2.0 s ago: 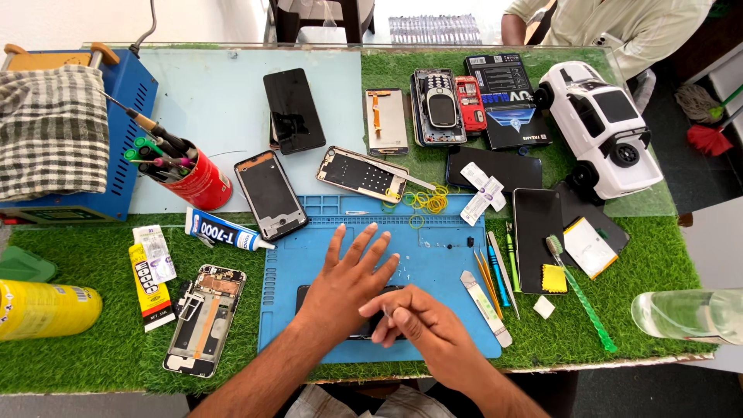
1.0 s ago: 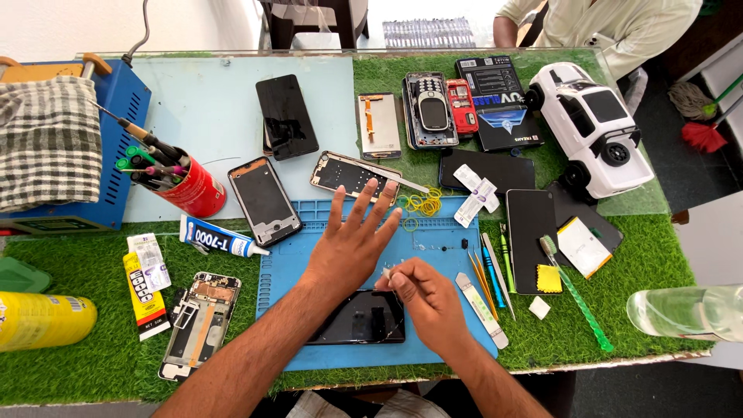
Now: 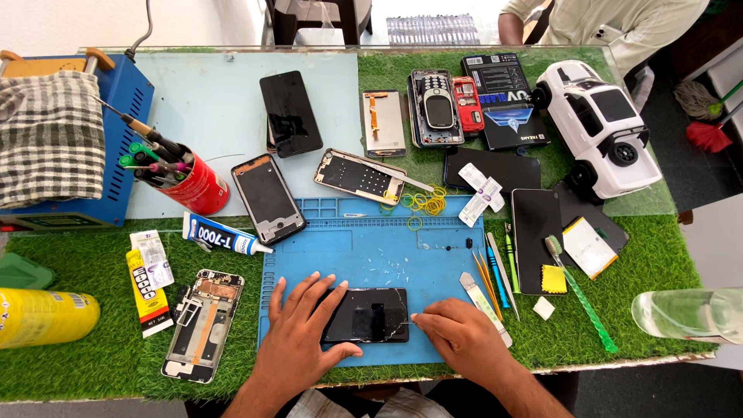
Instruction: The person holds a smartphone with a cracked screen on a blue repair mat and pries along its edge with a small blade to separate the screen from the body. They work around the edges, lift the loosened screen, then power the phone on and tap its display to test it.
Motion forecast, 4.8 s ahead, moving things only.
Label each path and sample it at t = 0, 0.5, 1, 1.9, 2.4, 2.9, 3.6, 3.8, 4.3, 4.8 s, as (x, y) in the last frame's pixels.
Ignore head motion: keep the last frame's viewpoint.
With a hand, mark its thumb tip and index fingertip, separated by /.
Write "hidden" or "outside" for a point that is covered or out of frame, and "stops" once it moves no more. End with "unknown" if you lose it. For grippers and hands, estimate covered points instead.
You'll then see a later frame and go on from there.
small metal blade: (412, 318) (411, 322) (412, 322) (424, 301) (416, 289) (412, 293) (409, 294) (416, 284) (410, 287) (415, 291)
left hand: (363, 354)/(341, 286) (365, 347)/(343, 285) (365, 347)/(344, 282) (368, 342)/(341, 278) stops
right hand: (425, 329)/(417, 318) (432, 334)/(420, 321) (428, 337)/(422, 325) (435, 306)/(430, 303) (426, 296)/(423, 287) (421, 301)/(418, 296) (414, 298)/(412, 303) (422, 290)/(418, 284) (416, 294)/(417, 290) (421, 292)/(423, 297)

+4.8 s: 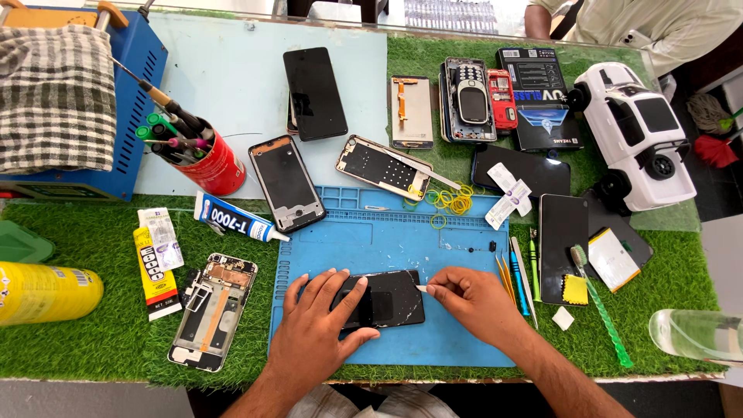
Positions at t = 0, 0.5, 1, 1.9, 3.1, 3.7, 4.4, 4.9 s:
small metal blade: (423, 288) (425, 287) (425, 291) (429, 286) (430, 317) (425, 320) (420, 320) (428, 317)
left hand: (376, 338)/(360, 283) (377, 337)/(361, 284) (378, 340)/(363, 288) (380, 337)/(364, 284) (392, 333)/(379, 284) stops
right hand: (430, 290)/(430, 294) (431, 283)/(436, 288) (432, 285)/(437, 288) (436, 286)/(436, 289) (442, 323)/(439, 336) (434, 325)/(433, 337) (427, 324)/(425, 335) (438, 319)/(437, 335)

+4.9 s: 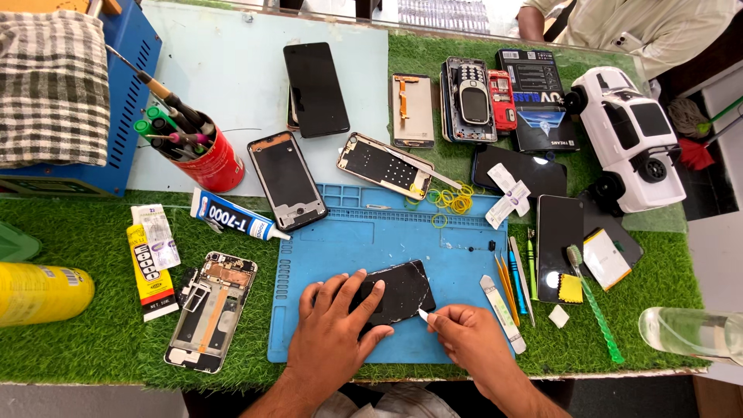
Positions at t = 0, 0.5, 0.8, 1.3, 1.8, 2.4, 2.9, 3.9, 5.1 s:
black smartphone with cracked screen: (380, 298) (377, 297) (377, 297) (381, 299) (382, 301) (380, 298) (382, 296) (380, 314) (382, 314)
small metal blade: (424, 315) (417, 316) (414, 310) (423, 322) (423, 322) (419, 314) (438, 295) (417, 298) (419, 298)
left hand: (390, 334)/(377, 287) (385, 335)/(376, 288) (387, 335)/(376, 288) (388, 337)/(378, 288) (392, 339)/(381, 292) (389, 336)/(378, 288) (404, 323)/(377, 275) (395, 319)/(396, 274) (398, 320)/(397, 275)
right hand: (434, 317)/(432, 332) (422, 319)/(419, 334) (419, 317)/(416, 325) (431, 323)/(429, 342) (430, 322)/(427, 339) (423, 320)/(423, 324) (449, 301)/(436, 312) (421, 302)/(419, 312) (424, 303)/(420, 319)

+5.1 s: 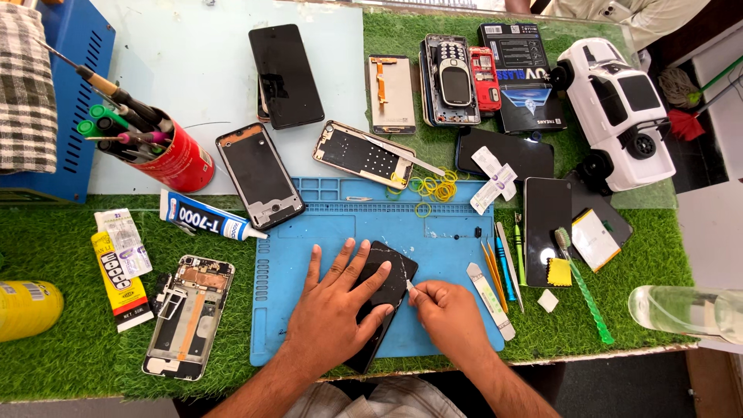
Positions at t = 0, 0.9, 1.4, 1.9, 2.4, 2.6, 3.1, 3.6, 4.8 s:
small metal blade: (410, 287) (412, 288) (412, 293) (425, 281) (412, 292) (412, 291) (407, 294) (409, 286) (409, 289)
left hand: (388, 311)/(386, 266) (388, 313)/(382, 265) (391, 314)/(385, 266) (390, 312)/(385, 268) (394, 332)/(381, 279) stops
right hand: (415, 292)/(412, 308) (423, 292)/(419, 305) (416, 296)/(417, 308) (436, 283)/(429, 300) (421, 298)/(421, 307) (420, 300)/(420, 304) (413, 297)/(413, 308) (421, 290)/(418, 304) (416, 290)/(421, 303)

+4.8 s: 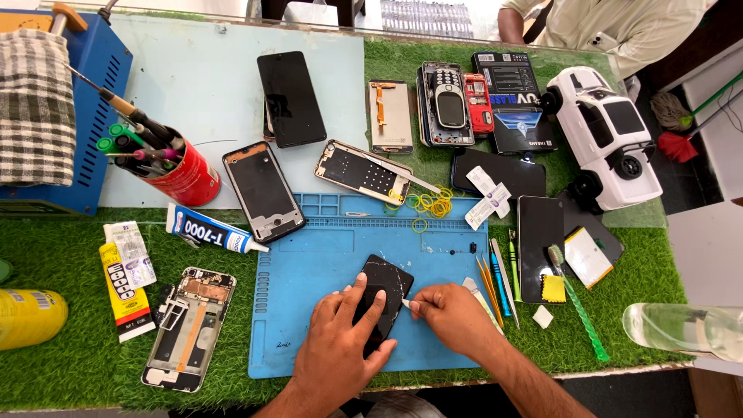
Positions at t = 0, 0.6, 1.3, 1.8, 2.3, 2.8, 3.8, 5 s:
left hand: (391, 347)/(380, 295) (391, 346)/(381, 293) (392, 346)/(381, 293) (390, 340)/(377, 289) (386, 339)/(374, 289) (387, 340)/(375, 290) (312, 324)/(320, 320) (360, 310)/(361, 298)

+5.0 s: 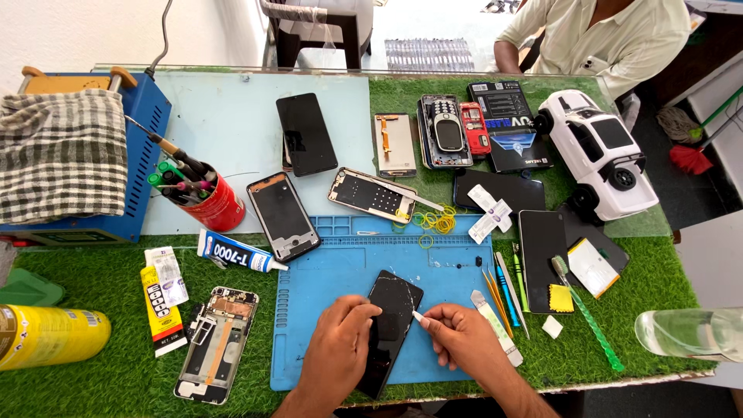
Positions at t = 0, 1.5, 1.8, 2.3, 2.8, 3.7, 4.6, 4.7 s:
left hand: (375, 328)/(375, 316) (399, 356)/(367, 282) (399, 356)/(367, 277) (402, 358)/(371, 283) stops

